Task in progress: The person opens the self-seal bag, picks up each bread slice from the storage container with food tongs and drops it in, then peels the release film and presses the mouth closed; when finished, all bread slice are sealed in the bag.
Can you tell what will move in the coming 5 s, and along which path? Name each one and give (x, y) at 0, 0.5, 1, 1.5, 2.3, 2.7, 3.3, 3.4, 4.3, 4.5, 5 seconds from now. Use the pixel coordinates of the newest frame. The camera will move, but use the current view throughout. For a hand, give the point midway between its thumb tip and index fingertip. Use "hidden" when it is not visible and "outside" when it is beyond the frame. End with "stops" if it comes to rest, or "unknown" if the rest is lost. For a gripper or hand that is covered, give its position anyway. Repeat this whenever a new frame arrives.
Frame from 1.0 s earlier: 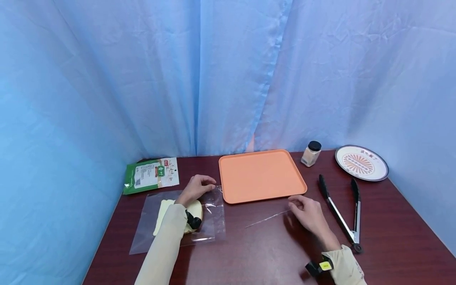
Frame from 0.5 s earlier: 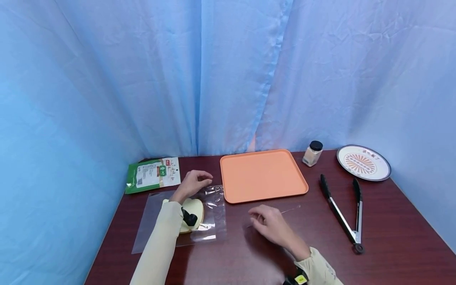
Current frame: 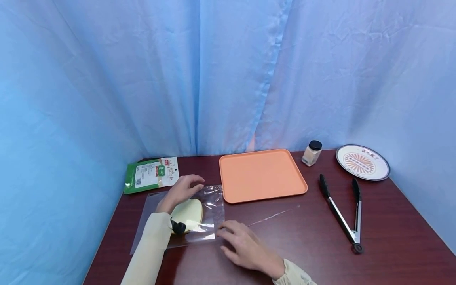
clear self-seal bag with bread slices: (180, 218) (180, 217) (180, 216) (180, 225) (186, 236) (190, 238) (189, 239) (189, 239) (189, 238) (190, 237) (187, 226)
left hand: (208, 183) (206, 197) (204, 200) (192, 207) (183, 229) (188, 241) (173, 225) (165, 218) (171, 214) (171, 216) (164, 204)
right hand: (222, 238) (205, 255) (207, 256) (214, 244) (214, 221) (211, 216) (217, 203) (220, 200) (212, 207) (212, 208) (212, 196)

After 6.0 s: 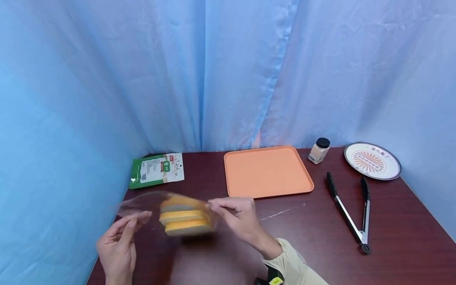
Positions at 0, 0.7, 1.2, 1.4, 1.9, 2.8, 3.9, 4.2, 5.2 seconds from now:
clear self-seal bag with bread slices: (183, 215) (185, 217) (181, 214) (177, 227) (185, 248) (191, 229) stops
left hand: (146, 211) (152, 210) (141, 213) (130, 224) (161, 216) (177, 192) (175, 189) stops
right hand: (214, 201) (216, 198) (217, 200) (217, 210) (218, 211) (221, 191) (223, 186) (222, 186) (225, 189)

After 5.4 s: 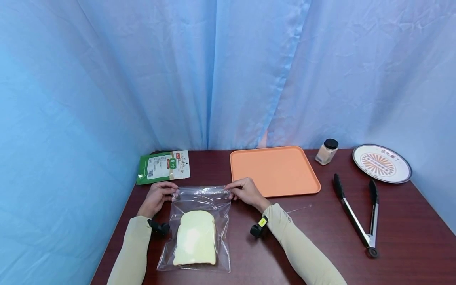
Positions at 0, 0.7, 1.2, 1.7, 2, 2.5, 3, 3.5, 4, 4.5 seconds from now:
right hand: (231, 188) (232, 189) (231, 189) (228, 189) (230, 190) (231, 188) (228, 182) (191, 185) (187, 187) (199, 188)

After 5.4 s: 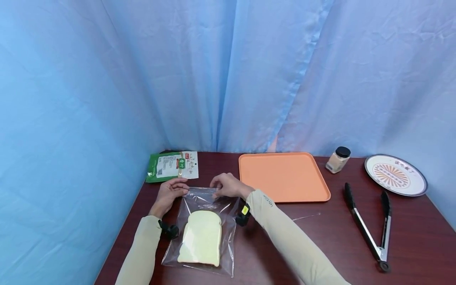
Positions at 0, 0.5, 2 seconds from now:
left hand: (192, 184) (190, 185) (183, 174)
right hand: (215, 192) (222, 191) (266, 182)

